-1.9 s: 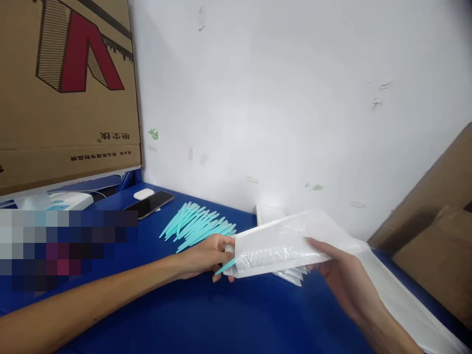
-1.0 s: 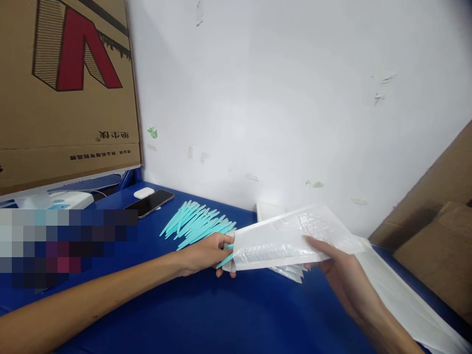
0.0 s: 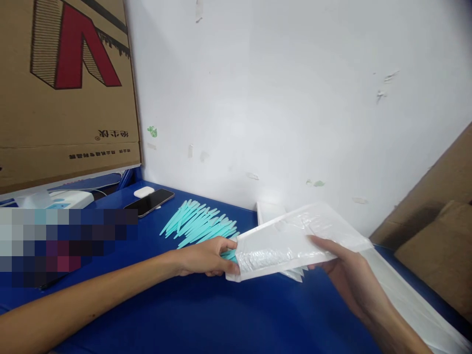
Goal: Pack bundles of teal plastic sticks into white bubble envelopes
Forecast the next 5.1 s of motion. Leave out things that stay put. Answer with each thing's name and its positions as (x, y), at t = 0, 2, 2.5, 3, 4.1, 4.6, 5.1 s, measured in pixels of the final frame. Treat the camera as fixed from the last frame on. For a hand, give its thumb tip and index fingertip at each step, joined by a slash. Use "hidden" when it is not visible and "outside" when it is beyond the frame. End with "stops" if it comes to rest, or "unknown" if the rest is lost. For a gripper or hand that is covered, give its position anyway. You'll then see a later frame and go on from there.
white bubble envelope: (295, 243) (373, 236) (362, 248) (342, 268) stops
bundle of teal plastic sticks: (231, 255) (248, 231) (246, 227) (252, 228) (266, 262) (263, 259) (262, 257)
left hand: (243, 273)/(250, 261) (241, 246)/(236, 254) (243, 243)/(229, 255) (245, 245)/(231, 258) (263, 287)/(248, 302) (261, 279)/(264, 298) (261, 271)/(268, 288)
right hand: (310, 237)/(309, 239) (414, 227)/(450, 213) unknown

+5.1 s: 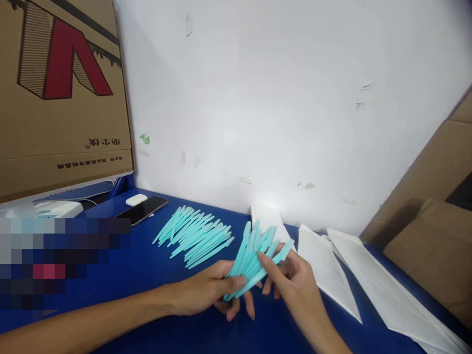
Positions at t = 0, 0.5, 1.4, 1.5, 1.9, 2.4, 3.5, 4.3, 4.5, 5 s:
bundle of teal plastic sticks: (254, 262) (256, 264) (259, 270) (259, 270) (260, 267) (259, 274) hidden (188, 217) stops
white bubble envelope: (270, 220) (270, 220) (270, 220) (270, 220) (270, 220) (270, 220) (270, 220) (270, 220) (270, 237) (270, 226)
left hand: (252, 276)/(261, 293) (253, 281)/(261, 297) (251, 285)/(260, 294) (251, 282)/(259, 293) (250, 273)/(258, 286) (238, 305)/(238, 309) unknown
right hand: (260, 254)/(260, 257) (263, 252)/(264, 241) (260, 254)/(258, 261) (260, 253)/(257, 260) (267, 250)/(258, 255) (264, 265)/(281, 232) (288, 263)/(281, 234) (274, 250)/(279, 230) (262, 261)/(270, 234) (283, 248)/(275, 229)

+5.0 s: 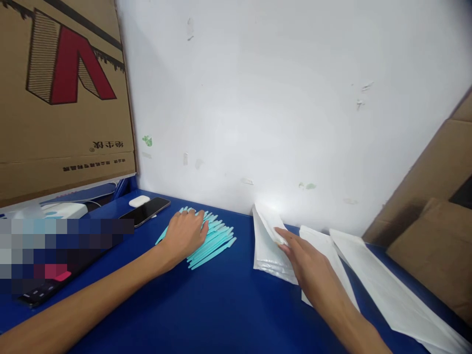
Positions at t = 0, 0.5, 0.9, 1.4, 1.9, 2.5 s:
white bubble envelope: (271, 226) (272, 227) (273, 227) (279, 233) (286, 236) (283, 243)
left hand: (205, 221)/(200, 220) (222, 222)/(225, 213) (220, 220)/(218, 205) (226, 243)/(233, 227) (236, 255)/(246, 239) (239, 277)/(241, 267)

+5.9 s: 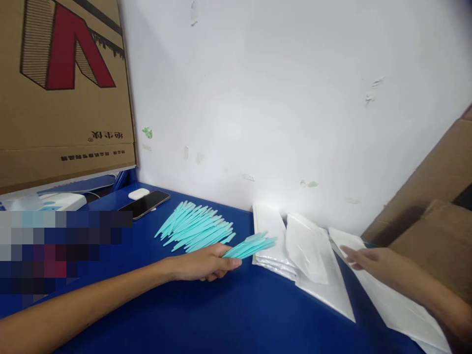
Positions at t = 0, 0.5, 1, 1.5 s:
left hand: (245, 264)/(226, 265) (250, 273)/(233, 275) (252, 265)/(252, 284) (249, 255)/(246, 300)
right hand: (347, 241)/(356, 254) (280, 249)/(274, 218) (262, 252)/(260, 235) (257, 256)/(255, 263)

